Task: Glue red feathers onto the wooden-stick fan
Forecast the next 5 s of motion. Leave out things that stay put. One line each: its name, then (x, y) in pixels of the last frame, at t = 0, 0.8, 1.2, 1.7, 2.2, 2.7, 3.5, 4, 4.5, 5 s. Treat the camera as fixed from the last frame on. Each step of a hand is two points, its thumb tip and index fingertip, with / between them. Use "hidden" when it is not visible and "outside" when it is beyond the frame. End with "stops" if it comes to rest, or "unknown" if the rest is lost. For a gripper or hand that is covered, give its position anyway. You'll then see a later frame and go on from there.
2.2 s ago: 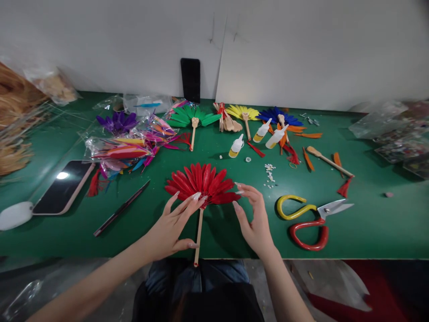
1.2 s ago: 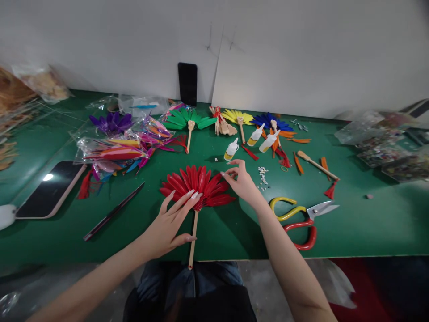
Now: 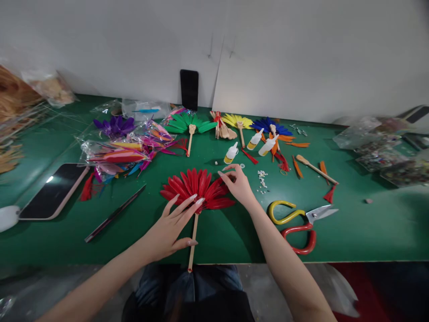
left hand: (198, 246)/(202, 203) (197, 245)/(203, 205) (198, 243)/(203, 205) (199, 241)/(204, 206) (198, 241)/(205, 206) (198, 241)/(204, 206) (196, 235)/(199, 202) stops
right hand: (220, 174)/(226, 172) (215, 177)/(219, 171) (216, 176)/(218, 171) (216, 176)/(218, 170) (214, 174)/(216, 168) (215, 173)/(216, 167) (213, 173)/(213, 168) (214, 171)/(215, 166) (228, 169)/(227, 167) (230, 168)/(229, 166)

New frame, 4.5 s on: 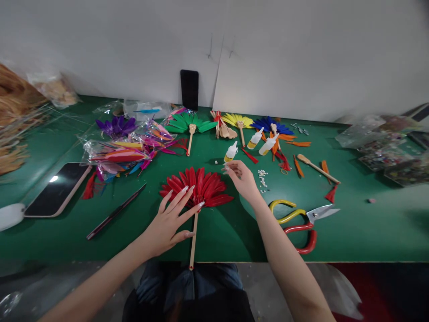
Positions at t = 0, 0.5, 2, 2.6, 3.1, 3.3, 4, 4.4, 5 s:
right hand: (227, 168)/(227, 166) (229, 167)/(228, 166) (237, 163)/(237, 162) (215, 208)/(208, 204) (210, 205)/(205, 205) (214, 198)/(207, 193) (204, 162)/(206, 169) (199, 166)/(203, 170) (202, 167)/(206, 171)

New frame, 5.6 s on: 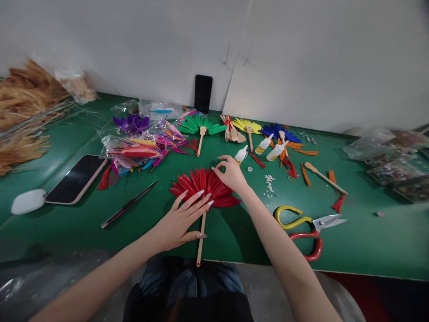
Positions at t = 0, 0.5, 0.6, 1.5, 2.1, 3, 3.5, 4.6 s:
left hand: (206, 235)/(214, 204) (206, 235)/(214, 204) (205, 235)/(214, 204) (167, 201)/(183, 182) (146, 190)/(179, 180) (165, 210)/(185, 194) (202, 226)/(208, 202) (206, 223)/(210, 198)
right hand: (214, 168)/(216, 172) (216, 159)/(217, 163) (217, 156)/(218, 160) (241, 207)/(236, 210) (229, 206)/(224, 213) (235, 202)/(228, 213) (250, 202)/(245, 203) (250, 181)/(245, 183)

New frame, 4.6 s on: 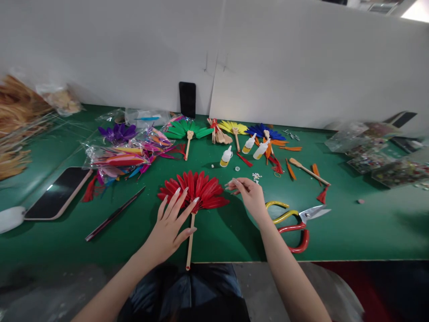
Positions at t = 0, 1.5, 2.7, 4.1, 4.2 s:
left hand: (194, 226)/(197, 200) (198, 237)/(202, 206) (200, 240)/(206, 211) unknown
right hand: (234, 180)/(231, 183) (228, 180)/(229, 187) (219, 176)/(221, 171) (214, 174)/(212, 167) (213, 173)/(211, 166)

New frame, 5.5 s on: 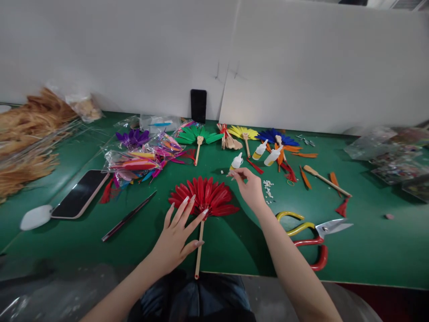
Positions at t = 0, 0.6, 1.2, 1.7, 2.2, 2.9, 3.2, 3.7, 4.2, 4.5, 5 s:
right hand: (234, 172)/(231, 174) (232, 173)/(232, 177) (234, 172)/(232, 172) (235, 172)/(233, 170) (234, 173)/(232, 170) (234, 173)/(232, 170) (234, 173)/(232, 171) (234, 173)/(232, 171) (234, 173)/(232, 171) (234, 174)/(232, 171) (231, 180)/(227, 177)

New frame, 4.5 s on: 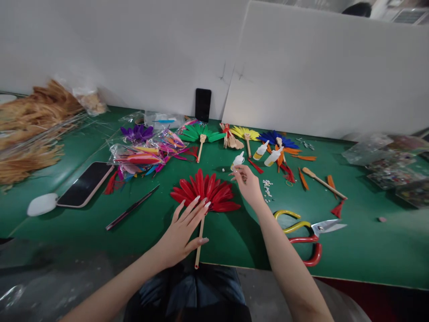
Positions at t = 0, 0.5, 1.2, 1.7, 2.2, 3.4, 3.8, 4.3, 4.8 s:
left hand: (208, 239)/(210, 206) (206, 225)/(210, 199) (198, 172)/(199, 170) (206, 173)/(203, 175) (206, 173)/(202, 175) (187, 179)/(181, 185) (187, 180)/(183, 185) (186, 202)/(189, 193) (202, 231)/(208, 205)
right hand: (235, 171)/(233, 169) (233, 177)/(229, 174) (211, 214)/(205, 197) (206, 219)/(201, 203) (206, 219)/(200, 203) (203, 224)/(200, 204) (208, 218)/(204, 199) (250, 195)/(248, 195) (241, 198)/(241, 196)

